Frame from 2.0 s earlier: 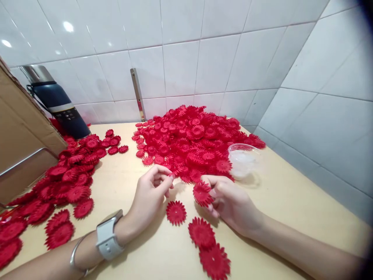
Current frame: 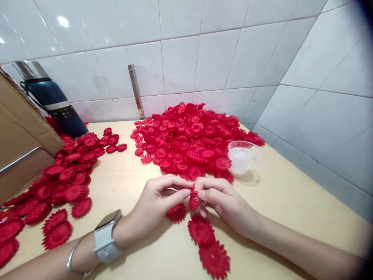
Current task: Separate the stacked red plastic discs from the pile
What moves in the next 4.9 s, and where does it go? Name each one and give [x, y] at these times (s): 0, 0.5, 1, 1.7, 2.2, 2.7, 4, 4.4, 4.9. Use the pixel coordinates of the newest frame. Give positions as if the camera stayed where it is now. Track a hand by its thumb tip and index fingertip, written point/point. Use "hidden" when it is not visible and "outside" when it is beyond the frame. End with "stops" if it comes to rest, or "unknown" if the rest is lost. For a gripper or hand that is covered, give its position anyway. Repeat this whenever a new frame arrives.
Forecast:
red flower-shaped disc stack: [194, 198] [194, 203] [195, 205] stops
left hand: [190, 193]/[196, 189] [190, 195]/[195, 195] [191, 195]/[196, 197] [191, 196]/[196, 198] [191, 198]/[197, 199] stops

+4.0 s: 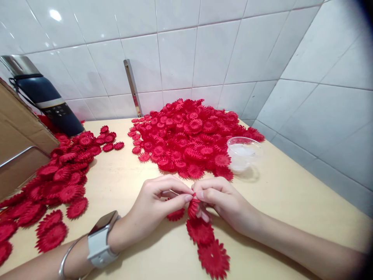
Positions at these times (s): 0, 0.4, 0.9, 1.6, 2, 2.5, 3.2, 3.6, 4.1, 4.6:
red flower-shaped disc stack: [194, 205] [193, 206] [193, 206] [194, 206] [194, 208] [193, 187] hidden hidden hidden hidden
red flower-shaped disc stack: [175, 213] [175, 213] [175, 213] [175, 213] [175, 213] [175, 213] [175, 213] [182, 202] [192, 188] [193, 193]
left hand: [189, 197]/[195, 200] [189, 197]/[195, 200] [189, 197]/[195, 200] [189, 198]/[196, 201] [192, 199]/[195, 201] [169, 170]/[170, 173] [169, 169]/[173, 159] [177, 175]/[181, 172] [193, 198]/[194, 181] [189, 192]/[193, 186]
right hand: [195, 196]/[201, 211] [195, 196]/[200, 211] [194, 195]/[202, 211] [194, 196]/[201, 212] [194, 203]/[202, 215] [204, 201]/[209, 216] [186, 211]/[174, 198] [189, 193]/[183, 190] [194, 185]/[198, 185] [187, 186]/[190, 184]

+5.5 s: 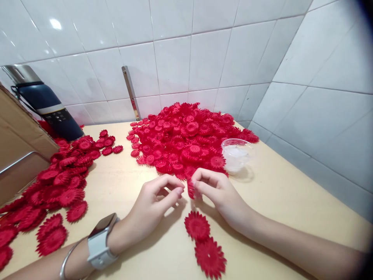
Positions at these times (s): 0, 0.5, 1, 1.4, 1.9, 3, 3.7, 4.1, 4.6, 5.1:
red flower-shaped disc stack: [191, 188] [189, 189] [184, 187] [186, 190] [185, 192] [180, 182] [161, 269] outside hidden hidden
red flower-shaped disc stack: [197, 226] [197, 226] [197, 226] [197, 226] [197, 226] [197, 226] [197, 226] [197, 226] [197, 226] [190, 205]
left hand: [183, 190]/[187, 193] [191, 204]/[184, 196] [181, 188]/[181, 200] [187, 195]/[188, 196] [188, 192]/[189, 201] [159, 168]/[160, 179] [166, 173]/[166, 156] [166, 169]/[170, 164] [165, 171]/[168, 166] [165, 173]/[168, 169]
right hand: [191, 185]/[196, 191] [189, 184]/[195, 192] [188, 185]/[194, 185] [185, 186]/[187, 192] [185, 190]/[190, 193] [188, 193]/[193, 193] [201, 174]/[197, 165] outside [184, 179]/[184, 176] [190, 192]/[186, 201]

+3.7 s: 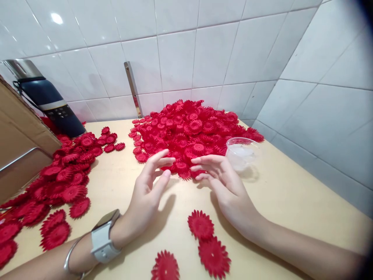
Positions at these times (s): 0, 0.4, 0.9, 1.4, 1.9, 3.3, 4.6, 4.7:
red flower-shaped disc stack: [166, 268] outside hidden hidden hidden hidden hidden hidden
red flower-shaped disc stack: [200, 225] [200, 225] [200, 225] [194, 203] [187, 185] [190, 184] stops
left hand: [170, 171]/[170, 154] [169, 167]/[173, 162] [169, 169]/[171, 164] [169, 171]/[172, 167] [186, 184]/[186, 205] [185, 181]/[191, 207] [187, 186]/[192, 195] [187, 185]/[192, 196]
right hand: [206, 173]/[202, 163] outside [190, 178]/[189, 174] [195, 191]/[191, 200] [202, 187]/[195, 190] [197, 197]/[192, 196] [198, 189]/[192, 190] [198, 187]/[193, 185]

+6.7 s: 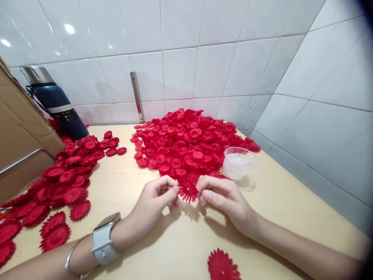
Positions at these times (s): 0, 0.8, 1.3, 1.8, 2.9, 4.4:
red flower-shaped disc stack: [188, 189] [190, 187] [190, 195] [190, 204] [192, 202] hidden
large red flower-shaped disc stack: [224, 267] [224, 267] [224, 267] [224, 267] [224, 267] [200, 198]
left hand: [181, 189]/[179, 196] [182, 197]/[184, 197] [194, 206]/[192, 212] [192, 207]/[191, 217] [192, 205]/[194, 215] [189, 208]/[197, 208]
right hand: [201, 193]/[201, 201] [199, 195]/[206, 205] [199, 208]/[209, 219] [196, 207]/[199, 215] [199, 204]/[202, 214] [202, 180]/[200, 188]

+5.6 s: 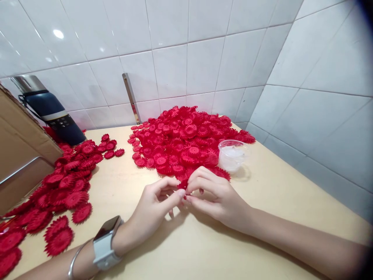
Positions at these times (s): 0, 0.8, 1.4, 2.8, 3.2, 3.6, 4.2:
left hand: [186, 193]/[186, 195] [187, 195]/[188, 195] [192, 204]/[189, 193] [185, 191]/[187, 197] [185, 192]/[186, 197] [186, 193]/[187, 198] [190, 200]/[191, 206]
right hand: [190, 197]/[190, 201] [191, 190]/[191, 191] [191, 190]/[192, 194] [187, 193]/[190, 196] [188, 193]/[191, 199] [187, 196]/[192, 198] [190, 206]/[193, 202]

